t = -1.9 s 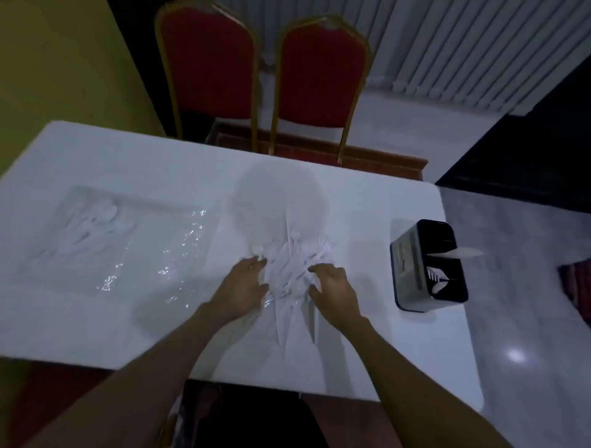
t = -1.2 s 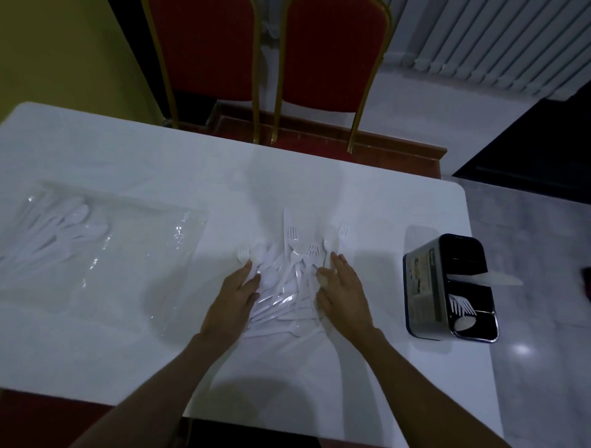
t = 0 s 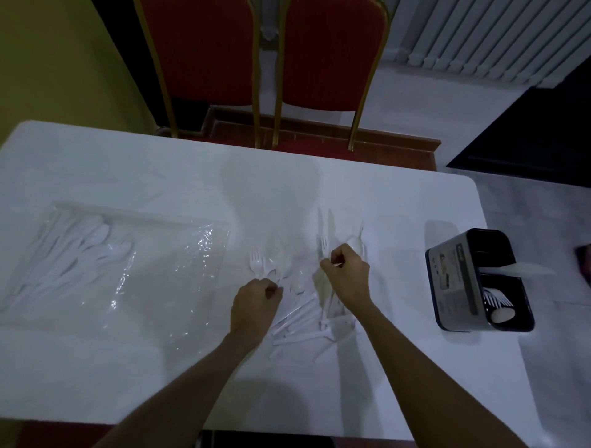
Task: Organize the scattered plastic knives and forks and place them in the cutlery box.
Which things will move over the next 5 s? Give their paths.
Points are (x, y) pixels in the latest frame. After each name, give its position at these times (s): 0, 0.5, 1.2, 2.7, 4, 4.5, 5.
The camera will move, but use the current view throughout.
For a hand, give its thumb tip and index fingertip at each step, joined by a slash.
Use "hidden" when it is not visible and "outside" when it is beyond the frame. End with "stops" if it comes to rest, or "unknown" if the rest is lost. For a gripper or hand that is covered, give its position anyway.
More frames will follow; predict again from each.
bunch of white plastic knives: (327, 236) (317, 259) (344, 257) (357, 257) outside (515, 252) (504, 257)
bunch of white plastic knives: hidden hidden hidden (304, 290) (484, 182) (489, 239) (490, 253)
left hand: (279, 288)/(277, 293) (278, 292)/(277, 292) (272, 299)/(263, 308) (289, 302)/(283, 293) (516, 209)/(497, 207) (497, 267)/(491, 253) (452, 267)/(466, 241)
right hand: (326, 262)/(331, 264) (316, 258)/(321, 271) (334, 269)/(335, 270) (343, 274)/(341, 278) (580, 229)/(581, 231) (519, 255)/(516, 252) (543, 233)/(540, 216)

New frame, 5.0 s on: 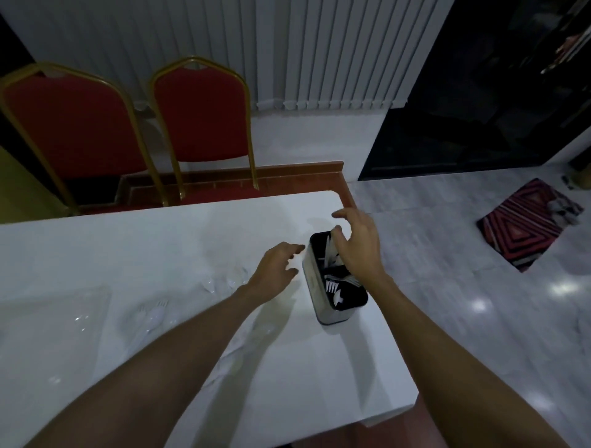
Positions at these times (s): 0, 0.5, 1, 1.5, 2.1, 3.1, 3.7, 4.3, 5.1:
bunch of white plastic knives: hidden hidden (186, 332) (179, 342) (175, 345) (169, 347) (182, 350) (239, 231) (330, 239)
bunch of white plastic knives: hidden hidden hidden hidden (188, 362) (210, 336) (216, 336) (291, 225) (348, 238)
left hand: (294, 271)/(301, 247) (193, 362)/(184, 350) (183, 355)/(168, 353) (172, 358)/(158, 358) (166, 357)/(157, 361) (165, 364)/(144, 372) (177, 372)/(185, 372) (246, 258)/(248, 249) (330, 256)/(330, 255)
right hand: (337, 227)/(334, 215) (230, 338)/(250, 342) (220, 335)/(231, 324) (206, 337)/(201, 327) (206, 330)/(224, 331) (220, 317)/(235, 327) (215, 337)/(222, 344) (282, 244)/(286, 239) (349, 250)/(355, 251)

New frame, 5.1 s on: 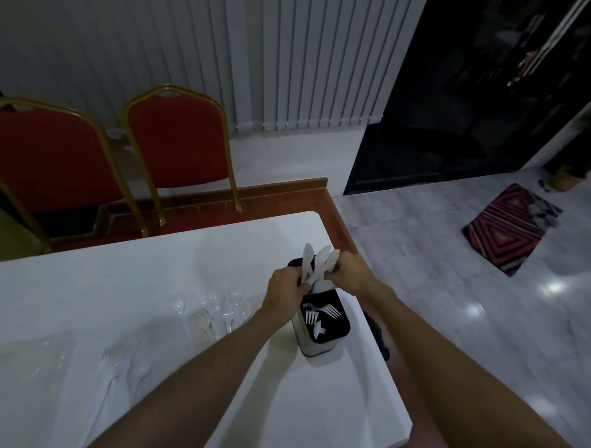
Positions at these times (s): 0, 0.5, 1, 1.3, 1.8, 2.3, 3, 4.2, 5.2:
bunch of white plastic knives: (307, 265) (301, 276) stops
bunch of white plastic knives: (324, 264) (314, 279) stops
white plastic knife: hidden hidden hidden hidden hidden hidden (145, 359) (148, 385) (112, 383)
white plastic spoon: hidden hidden hidden hidden (218, 371) (167, 334) (172, 323) (172, 323) hidden
left hand: (308, 284)/(307, 283) (293, 297)/(304, 273) (191, 332)/(199, 313) (196, 380)/(188, 378) (200, 398)/(198, 400) (159, 393)/(139, 408) (151, 388)/(148, 386) (140, 414)/(138, 412) (112, 399)/(104, 400)
right hand: (327, 276)/(332, 278) (320, 267)/(314, 245) (251, 282)/(241, 274) (222, 353)/(230, 353) (245, 342)/(252, 347) (221, 348)/(228, 350) (210, 372)/(207, 344) (249, 356)/(256, 362) (199, 366)/(210, 368)

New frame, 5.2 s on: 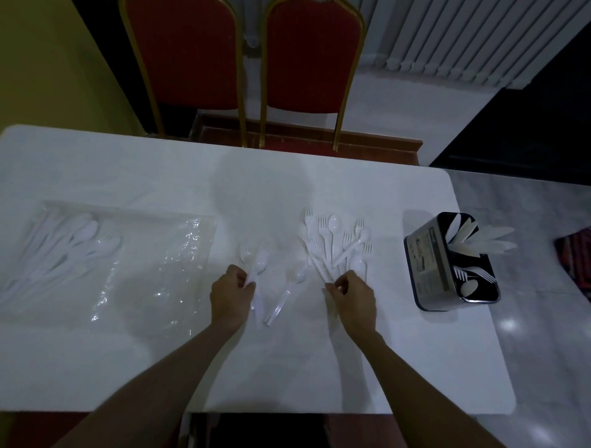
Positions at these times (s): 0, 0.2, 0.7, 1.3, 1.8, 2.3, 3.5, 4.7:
white plastic knife: (253, 271) (266, 273) (238, 272) (231, 267) (224, 266) (260, 231) (464, 233) hidden
white plastic knife: hidden hidden (258, 284) (258, 283) (254, 295) (308, 264) (492, 239) hidden
left hand: (252, 284)/(246, 283) (270, 286)/(261, 283) (244, 285)/(234, 284) (237, 280)/(229, 280) (228, 282)/(221, 281) (257, 248)/(257, 243) (458, 234)/(465, 233) (312, 274)/(312, 269)
right hand: (328, 283)/(337, 288) (291, 290)/(305, 300) (302, 292)/(306, 300) (263, 279)/(266, 280) (251, 284)/(263, 282) (305, 248)/(316, 246) (508, 215)/(495, 210) (364, 272)/(374, 272)

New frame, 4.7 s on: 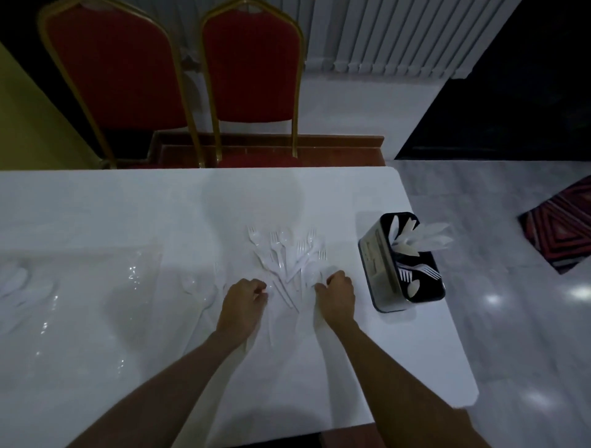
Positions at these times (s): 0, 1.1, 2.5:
bunch of white plastic forks: hidden (246, 279) (263, 264)
left hand: (263, 293)/(265, 287) (258, 286)/(239, 286) (267, 272)/(264, 279)
right hand: (319, 283)/(330, 281) (303, 271)/(310, 273) (314, 261)/(320, 265)

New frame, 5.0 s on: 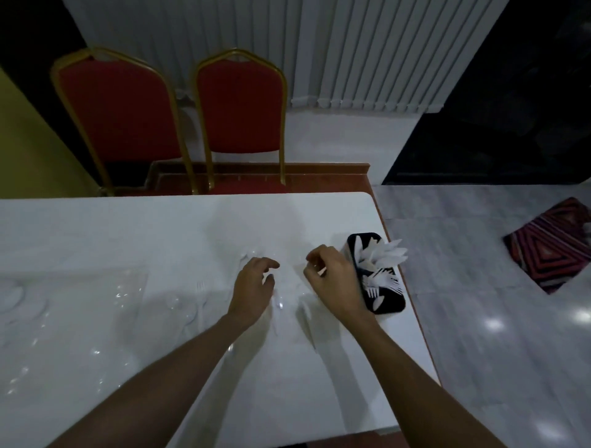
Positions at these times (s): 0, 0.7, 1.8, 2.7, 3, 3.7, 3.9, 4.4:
bunch of white plastic forks: hidden (244, 262) (193, 278) (166, 306) (180, 298) (198, 257) (269, 234) (351, 245)
bunch of white plastic forks: hidden (266, 268) (256, 262) (203, 307) (213, 306) (271, 264) (335, 236) (423, 260)
left hand: (268, 275)/(278, 264) (248, 271)/(242, 277) (196, 293)/(190, 287) (169, 316)/(168, 321) (188, 310)/(182, 320) (205, 271)/(203, 271) (273, 246)/(269, 249) (365, 256)/(364, 251)
right hand: (311, 265)/(309, 261) (267, 285)/(275, 289) (259, 276)/(265, 272) (192, 312)/(207, 315) (210, 318)/(214, 319) (254, 284)/(271, 289) (313, 254)/(327, 266) (411, 260)/(419, 269)

